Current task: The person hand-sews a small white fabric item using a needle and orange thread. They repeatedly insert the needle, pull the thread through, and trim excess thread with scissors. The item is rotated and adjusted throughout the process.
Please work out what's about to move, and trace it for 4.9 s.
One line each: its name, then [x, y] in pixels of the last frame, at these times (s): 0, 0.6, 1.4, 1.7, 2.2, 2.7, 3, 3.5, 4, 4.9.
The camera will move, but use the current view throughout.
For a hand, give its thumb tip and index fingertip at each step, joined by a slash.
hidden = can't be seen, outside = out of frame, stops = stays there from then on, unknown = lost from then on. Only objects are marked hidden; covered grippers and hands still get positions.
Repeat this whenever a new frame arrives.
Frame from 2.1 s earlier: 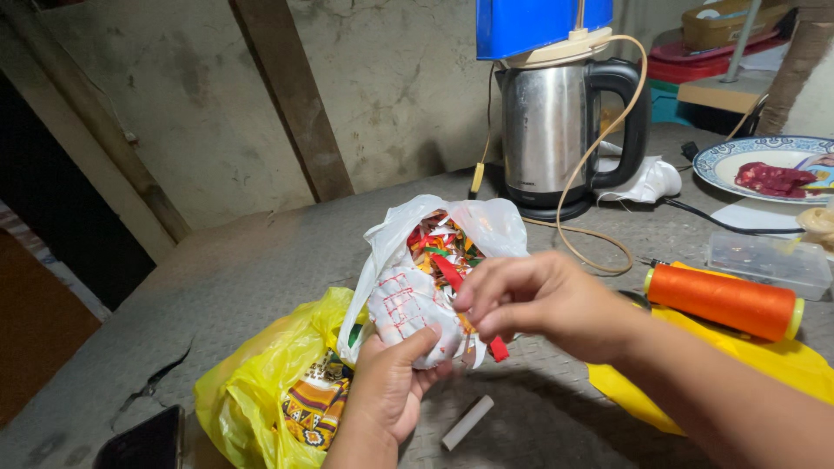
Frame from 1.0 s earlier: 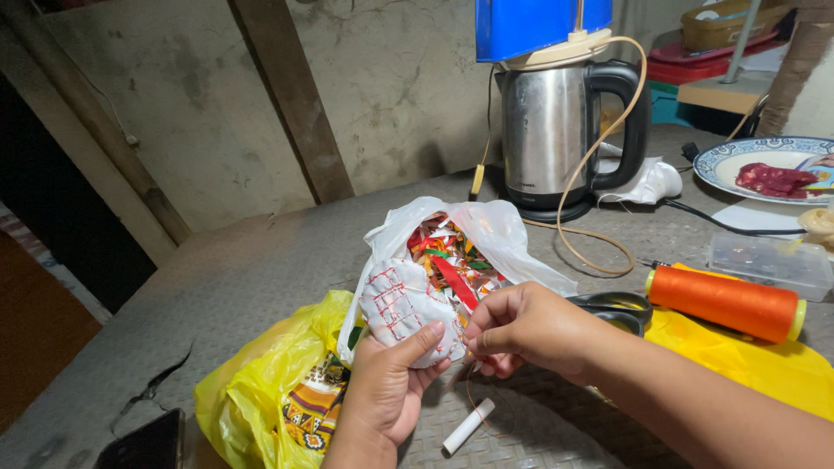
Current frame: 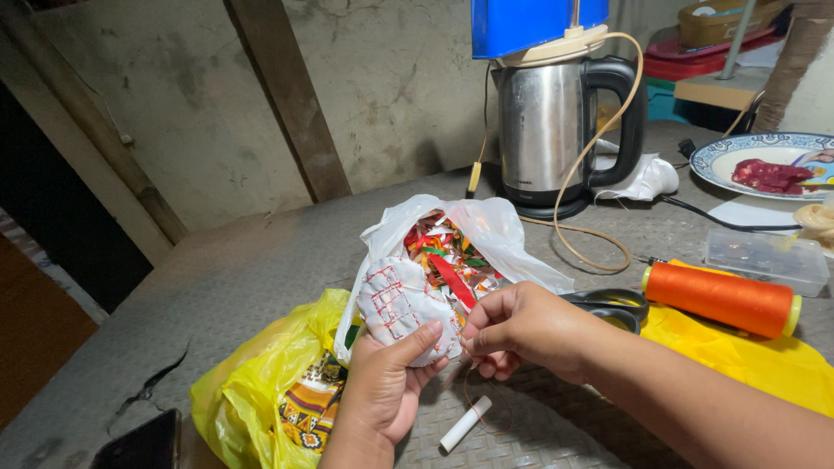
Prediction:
white fabric item with red stitching: [405, 309] [406, 308] [409, 310] [417, 315] stops
sewing needle with orange thread: [460, 339] [460, 340] [461, 336] [467, 329] [477, 303] [648, 169] [508, 249] [473, 316] stops
left hand: [434, 325]/[427, 303] [434, 324]/[425, 302] [432, 323]/[428, 305] [445, 333]/[440, 315] [461, 342]/[445, 314] [453, 339]/[440, 315] [449, 336]/[444, 318] [448, 336]/[444, 318] [449, 337]/[444, 317] [453, 341]/[447, 317]
right hand: [471, 345]/[472, 343] [471, 347]/[472, 345] [466, 340]/[465, 339] [473, 332]/[463, 318] [485, 296]/[485, 298] [654, 165]/[652, 161] [521, 254]/[511, 246] [491, 317]/[482, 310] [486, 317]/[480, 311] [485, 323]/[482, 324]

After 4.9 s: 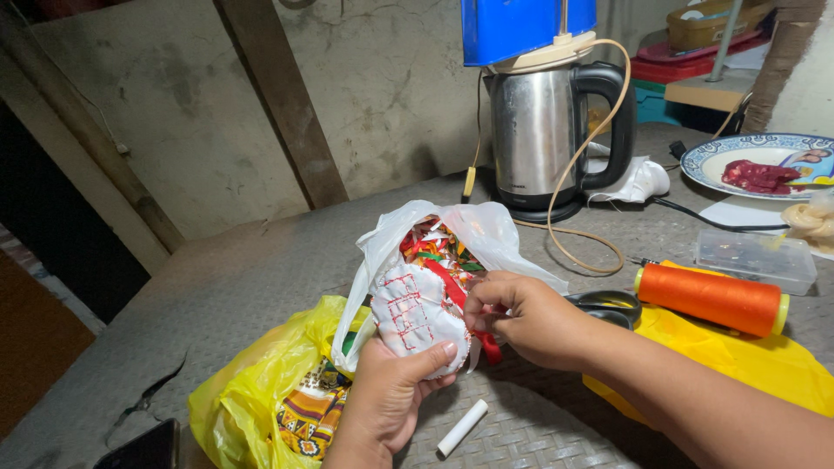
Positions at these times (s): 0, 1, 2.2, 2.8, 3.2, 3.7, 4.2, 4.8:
sewing needle with orange thread: [468, 320] [451, 335] [469, 319] [470, 317] [471, 320] [471, 326] [463, 329] [462, 333]
right hand: [480, 326]/[477, 327] [457, 340]/[453, 335] [497, 317]/[480, 315] [484, 325]/[475, 316] [486, 328]/[476, 318] [494, 332]/[477, 332] [483, 330]/[469, 330] [479, 350]/[455, 332]

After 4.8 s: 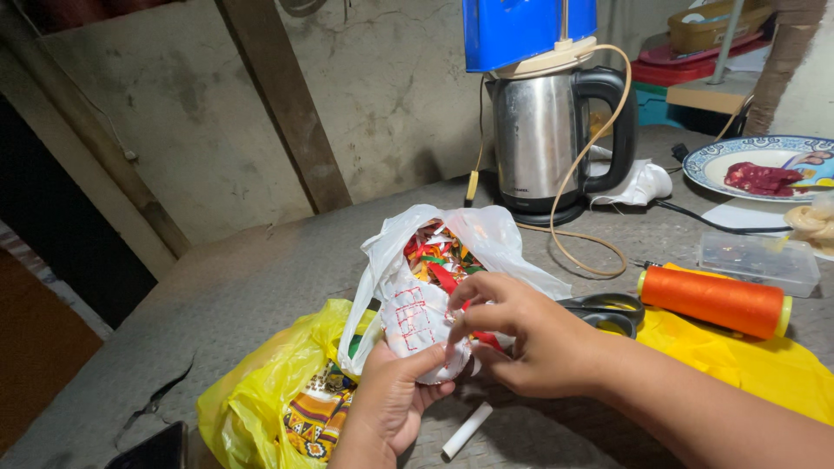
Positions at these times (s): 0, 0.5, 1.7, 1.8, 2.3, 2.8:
white fabric item with red stitching: [422, 328] [423, 328] [399, 319] [402, 318] stops
sewing needle with orange thread: [467, 339] [470, 334] [476, 404] [476, 413] [464, 334] [461, 338]
left hand: [444, 344]/[436, 322] [445, 345]/[434, 321] [421, 329]/[405, 306] [424, 329]/[411, 306] [431, 332]/[422, 307] [429, 332]/[420, 305]
right hand: [484, 356]/[460, 338] [494, 340]/[467, 331] outside [496, 414]/[486, 406] [474, 332]/[469, 326] [467, 343]/[467, 339]

